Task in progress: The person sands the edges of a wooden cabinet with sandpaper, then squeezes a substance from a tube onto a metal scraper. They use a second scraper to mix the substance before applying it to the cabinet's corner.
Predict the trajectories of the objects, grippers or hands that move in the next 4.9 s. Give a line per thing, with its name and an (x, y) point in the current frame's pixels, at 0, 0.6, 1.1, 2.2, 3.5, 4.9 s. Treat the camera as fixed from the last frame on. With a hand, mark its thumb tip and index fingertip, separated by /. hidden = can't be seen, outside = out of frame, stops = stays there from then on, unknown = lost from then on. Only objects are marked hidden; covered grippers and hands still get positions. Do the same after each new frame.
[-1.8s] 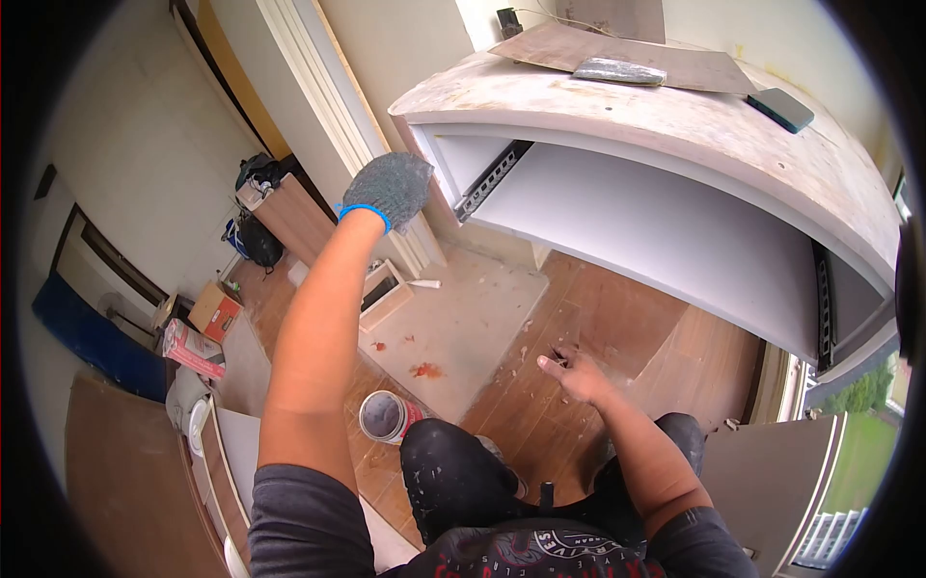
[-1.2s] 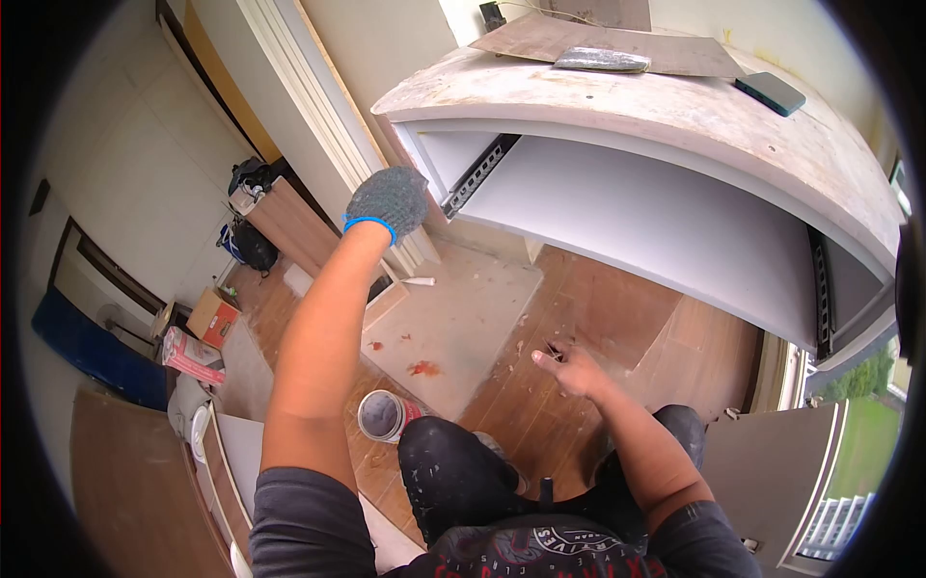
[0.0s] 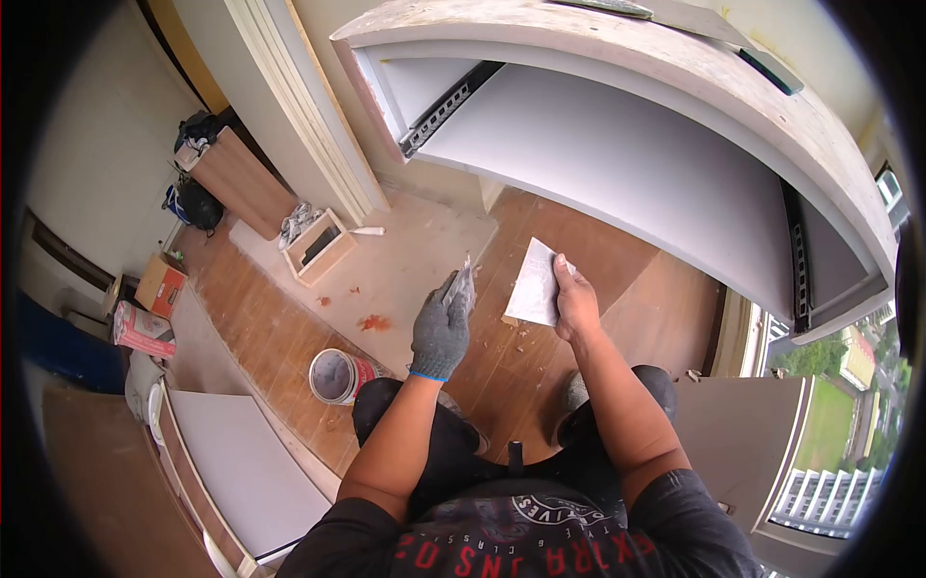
metal scraper blade: (463, 286) (467, 288) (471, 290) (309, 348) hidden (279, 339)
metal scraper blade: (537, 285) (525, 324) (533, 293) (537, 313) hidden (409, 326)
left hand: (467, 295)/(465, 275) (500, 317)/(504, 287) (472, 298)/(471, 281) (310, 356)/(308, 352) (360, 368)/(361, 367) (268, 357)/(270, 346)
right hand: (564, 252)/(541, 264) (520, 289)/(515, 328) (548, 263)/(529, 284) (541, 299)/(538, 290) (378, 370)/(383, 365) (416, 303)/(409, 302)

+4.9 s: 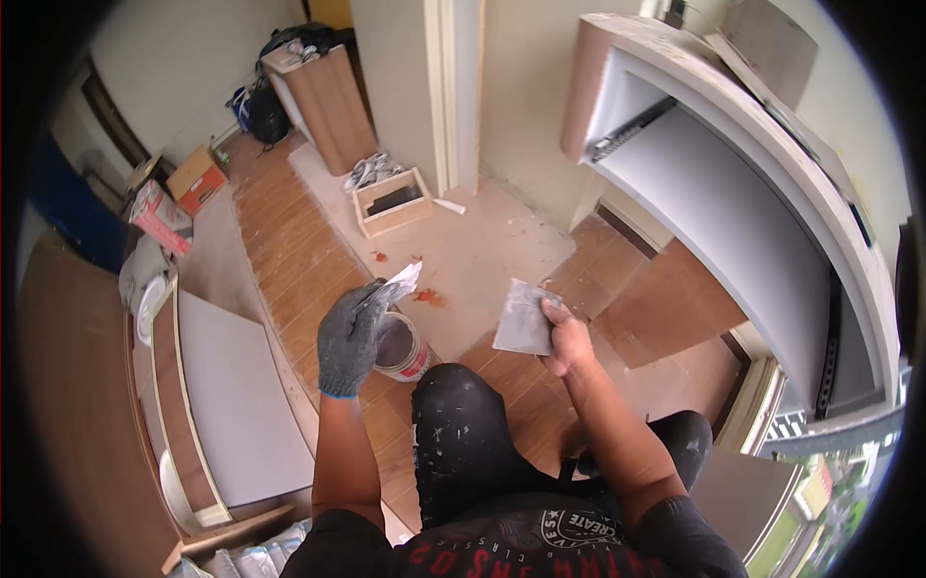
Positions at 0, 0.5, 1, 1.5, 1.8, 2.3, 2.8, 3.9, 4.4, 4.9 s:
metal scraper blade: (398, 286) (624, 337) (632, 319) (593, 292) (616, 322) (591, 319) (469, 250) (418, 302) (439, 300) (615, 329)
metal scraper blade: (527, 318) (638, 323) (657, 325) (652, 313) (644, 318) (653, 318) (670, 324) (633, 343) stops
left hand: (377, 303)/(380, 290) (598, 365)/(621, 346) (607, 345)/(629, 322) (584, 297)/(577, 282) (619, 337)/(616, 318) (580, 317)/(582, 301) (474, 258)/(459, 249) (421, 308)/(418, 304) (440, 297)/(436, 300) (591, 339)/(621, 328)
right hand: (546, 299)/(532, 295) (657, 314)/(639, 303) (678, 316)/(664, 307) (672, 308)/(662, 299) (661, 313)/(653, 306) (668, 310)/(654, 304) (683, 315)/(670, 305) (644, 331)/(637, 326) (645, 337)/(638, 333) (654, 335)/(631, 329)

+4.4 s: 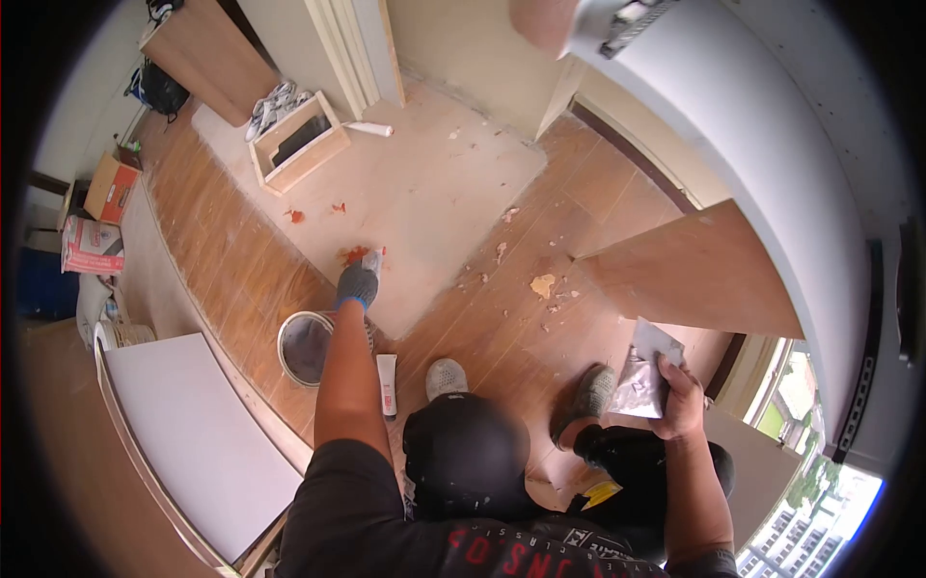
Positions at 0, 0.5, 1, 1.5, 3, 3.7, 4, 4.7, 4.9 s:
metal scraper blade: (370, 264) (627, 471) (697, 499) (739, 440) (733, 477) (708, 458) (694, 475) (747, 481) (755, 491)
metal scraper blade: (647, 370) (652, 424) (745, 427) (769, 434) (768, 450) (713, 485) (714, 478) (757, 460) (762, 467)
left hand: (371, 262)/(368, 264) (579, 484)/(638, 477) (664, 523)/(703, 495) (722, 463)/(742, 432) (703, 496)/(743, 481) (727, 450)/(720, 432) (722, 462)/(709, 447) (716, 505)/(744, 485) (726, 513)/(755, 491)
right hand: (664, 358)/(652, 341) (686, 413)/(651, 394) (768, 432)/(758, 402) (779, 450)/(765, 424) (781, 462)/(767, 440) (746, 461)/(730, 455) (746, 459)/(733, 450) (772, 469)/(761, 446) (774, 479)/(760, 453)

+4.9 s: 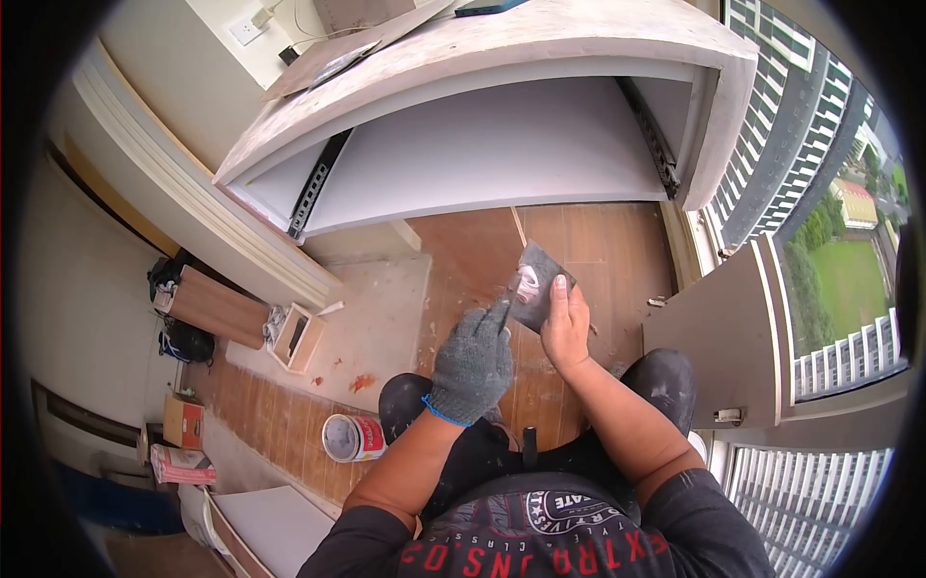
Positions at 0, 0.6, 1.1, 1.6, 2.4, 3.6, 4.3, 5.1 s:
metal scraper blade: (508, 302) (510, 300) (512, 301) (505, 300) (503, 315) (450, 304) (500, 307) (499, 304)
left hand: (506, 336)/(505, 302) (510, 326)/(506, 296) (511, 332)/(510, 304) (499, 327)/(499, 300) (502, 345)/(518, 314) (456, 316)/(448, 298) (499, 330)/(498, 302) (500, 323)/(497, 297)

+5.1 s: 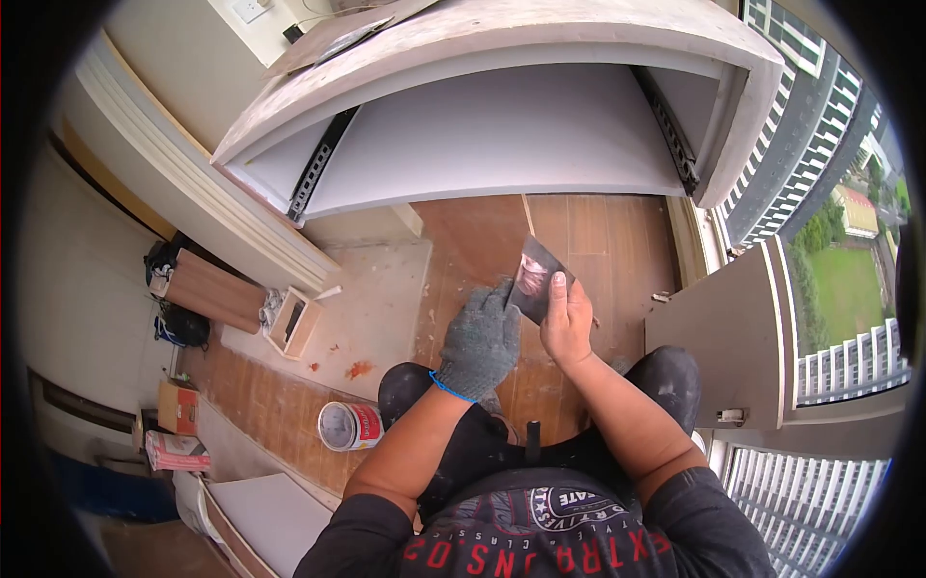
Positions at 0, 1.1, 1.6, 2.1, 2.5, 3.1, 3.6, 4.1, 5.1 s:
metal scraper blade: (509, 295) (505, 319) (447, 279) (466, 314) (482, 290) (526, 302) (509, 283) (517, 286) (510, 306)
metal scraper blade: (540, 279) (543, 274) (526, 299) (543, 280) (553, 272) (551, 274) (542, 274) stops
left hand: (510, 315)/(508, 288) (504, 344)/(522, 312) (430, 265)/(424, 241) (467, 301)/(455, 299) (486, 320)/(483, 292) (523, 316)/(520, 286) (518, 314)/(512, 281) (500, 315)/(505, 292) (505, 336)/(526, 310)
right hand: (559, 277)/(545, 273) (573, 263)/(556, 265) (534, 282)/(519, 289) (565, 256)/(543, 254) (578, 263)/(564, 260) (565, 271)/(551, 265) (561, 275)/(548, 269) (565, 260)/(544, 256) (565, 271)/(549, 274)

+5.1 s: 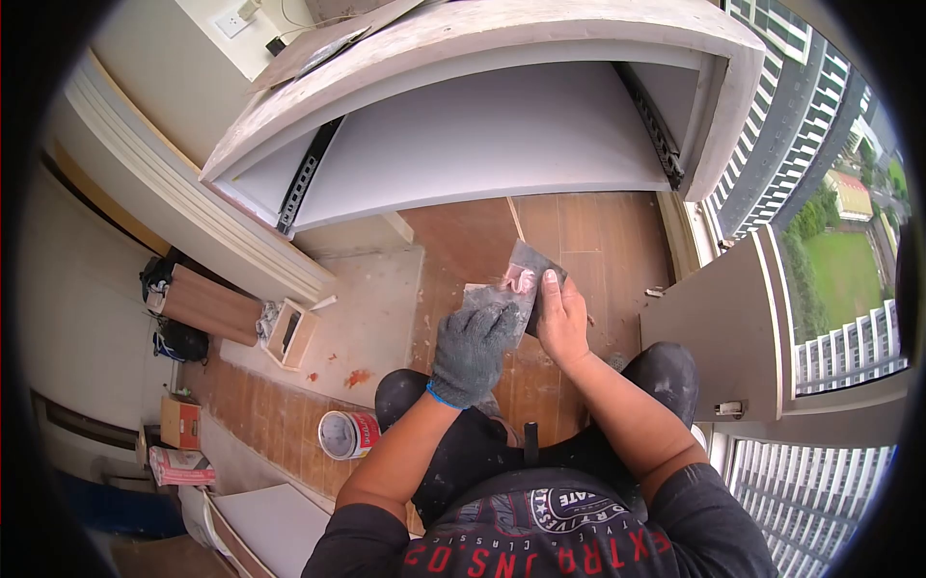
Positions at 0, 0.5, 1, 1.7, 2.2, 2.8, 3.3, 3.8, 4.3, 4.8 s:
metal scraper blade: (498, 309) (464, 321) (441, 307) (510, 307) (496, 292) (489, 297) (489, 318) (462, 325) (567, 293) (630, 327)
metal scraper blade: (532, 282) (501, 331) (525, 282) (534, 280) (528, 282) (534, 292) (521, 282) (457, 302) (454, 298) (556, 310)
left hand: (495, 339)/(514, 313) (450, 288)/(453, 279) (444, 311)/(433, 298) (502, 329)/(499, 293) (507, 323)/(507, 294) (476, 325)/(499, 294) (471, 318)/(480, 298) (444, 331)/(458, 316) (424, 298)/(449, 273) (549, 325)/(550, 297)
right hand: (551, 273)/(536, 275) (510, 291)/(490, 302) (551, 257)/(529, 256) (553, 275)/(535, 275) (552, 276)/(536, 279) (557, 265)/(531, 265) (541, 305)/(527, 273) (498, 355)/(472, 325) (596, 320)/(574, 299) (656, 366)/(630, 351)

